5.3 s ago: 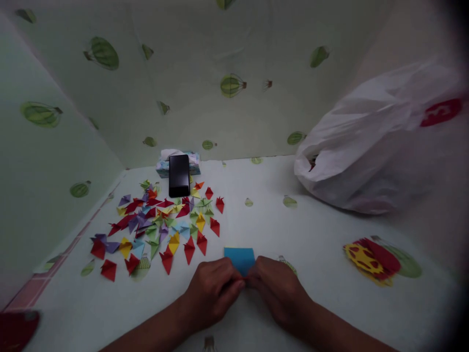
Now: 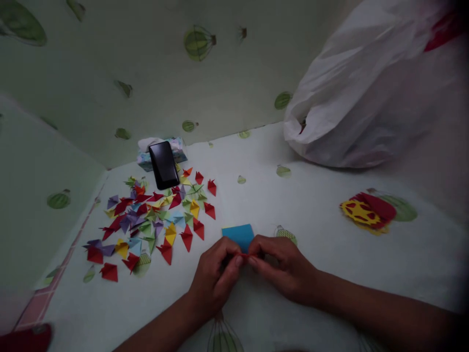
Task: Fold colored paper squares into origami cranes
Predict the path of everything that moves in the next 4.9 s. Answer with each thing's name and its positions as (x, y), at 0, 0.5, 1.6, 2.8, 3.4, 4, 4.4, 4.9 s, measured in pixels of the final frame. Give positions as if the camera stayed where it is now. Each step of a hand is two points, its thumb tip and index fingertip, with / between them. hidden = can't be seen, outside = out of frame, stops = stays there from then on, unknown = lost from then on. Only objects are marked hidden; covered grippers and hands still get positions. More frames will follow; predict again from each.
red origami paper: (245, 257) (245, 265) (219, 239) (239, 253) (238, 261) (243, 262) (245, 260) (236, 252)
left hand: (241, 259)/(242, 269) (243, 267)/(238, 278) (221, 242)/(220, 254) (237, 257)/(239, 260) (240, 262)/(241, 267) (247, 263)/(242, 269) (248, 264)/(242, 267) (241, 257)/(238, 255)
right hand: (249, 260)/(256, 269) (251, 266)/(258, 281) (251, 243)/(254, 251) (243, 255)/(247, 263) (244, 256)/(248, 266) (243, 258)/(251, 267) (242, 255)/(251, 263) (241, 258)/(247, 264)

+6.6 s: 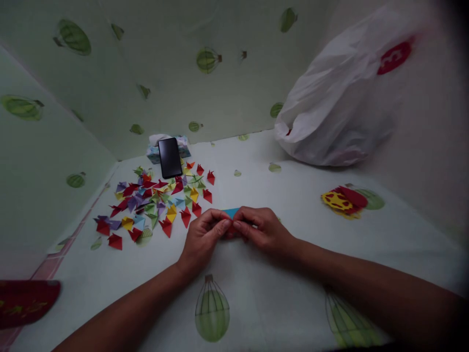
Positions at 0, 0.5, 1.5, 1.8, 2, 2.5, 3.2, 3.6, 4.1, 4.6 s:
red origami paper: (231, 228) (232, 224) (235, 227) (230, 223) (230, 217) (227, 218) (222, 214) (218, 210) (225, 213) (232, 218)
left hand: (231, 220)/(228, 225) (234, 221)/(231, 224) (241, 233)/(236, 237) (233, 222)/(230, 228) (231, 219)/(229, 221) (232, 221)/(227, 220) (226, 214)/(222, 220) (220, 212)/(218, 218) (223, 218)/(227, 214) (224, 220)/(232, 217)
right hand: (233, 224)/(235, 235) (236, 220)/(237, 228) (233, 223)/(242, 232) (238, 211)/(241, 224) (235, 217)/(238, 218) (238, 220)/(235, 221) (238, 221)/(226, 212) (235, 228)/(221, 218) (237, 216)/(230, 216) (236, 211)/(238, 218)

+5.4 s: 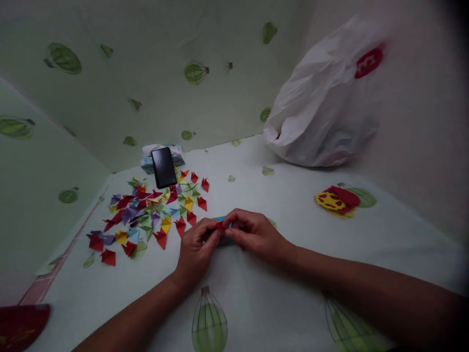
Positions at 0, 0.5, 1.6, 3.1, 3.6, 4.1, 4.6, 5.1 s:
left hand: (221, 230)/(226, 230) (224, 233)/(230, 232) (221, 233)/(225, 234) (221, 234)/(224, 235) (217, 231)/(221, 233) (219, 231)/(222, 236) (221, 225)/(218, 224) (220, 229)/(215, 222)
right hand: (226, 231)/(225, 231) (222, 237)/(228, 234) (225, 233)/(230, 240) (229, 235)/(226, 237) (232, 226)/(234, 231) (228, 225)/(233, 225) (224, 230)/(237, 245) (226, 220)/(231, 226)

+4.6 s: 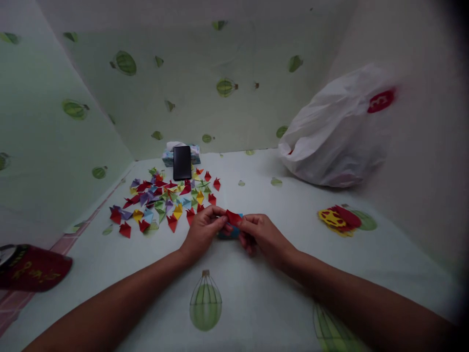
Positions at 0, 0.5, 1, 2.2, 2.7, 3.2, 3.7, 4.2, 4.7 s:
red origami paper: (233, 218) (231, 219) (231, 221) (233, 230) (233, 232) (234, 233) stops
left hand: (230, 216)/(227, 216) (229, 220)/(225, 214) (229, 217)/(228, 218) (235, 222)/(230, 225) (234, 224)/(229, 226) (235, 224)/(230, 226) (236, 224)/(230, 227) (234, 221)/(230, 226) (236, 225)/(230, 227)
right hand: (232, 220)/(241, 235) (236, 213)/(239, 219) (234, 215)/(236, 219) (232, 222)/(239, 225) (233, 222)/(237, 227) stops

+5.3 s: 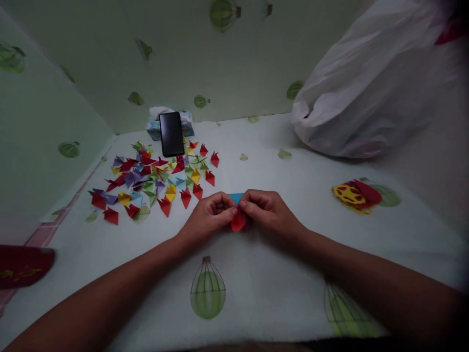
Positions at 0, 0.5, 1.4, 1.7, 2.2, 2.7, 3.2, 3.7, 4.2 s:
red origami paper: (238, 220) (237, 219) (236, 225) (238, 218) (236, 200) (226, 196) (228, 196) (234, 207) (238, 213)
left hand: (241, 210)/(233, 212) (240, 208)/(234, 209) (242, 216)/(236, 215) (238, 207)/(234, 210) (244, 205)/(231, 194) (232, 196)/(224, 192) (232, 198)/(226, 192) (240, 209)/(233, 201) (239, 204)/(239, 205)
right hand: (239, 204)/(245, 216) (236, 207)/(242, 214) (235, 208)/(245, 222) (239, 205)/(244, 215) (247, 191)/(252, 203) (232, 205)/(245, 217) (232, 207)/(242, 216) (234, 201)/(241, 206) (236, 204)/(246, 210)

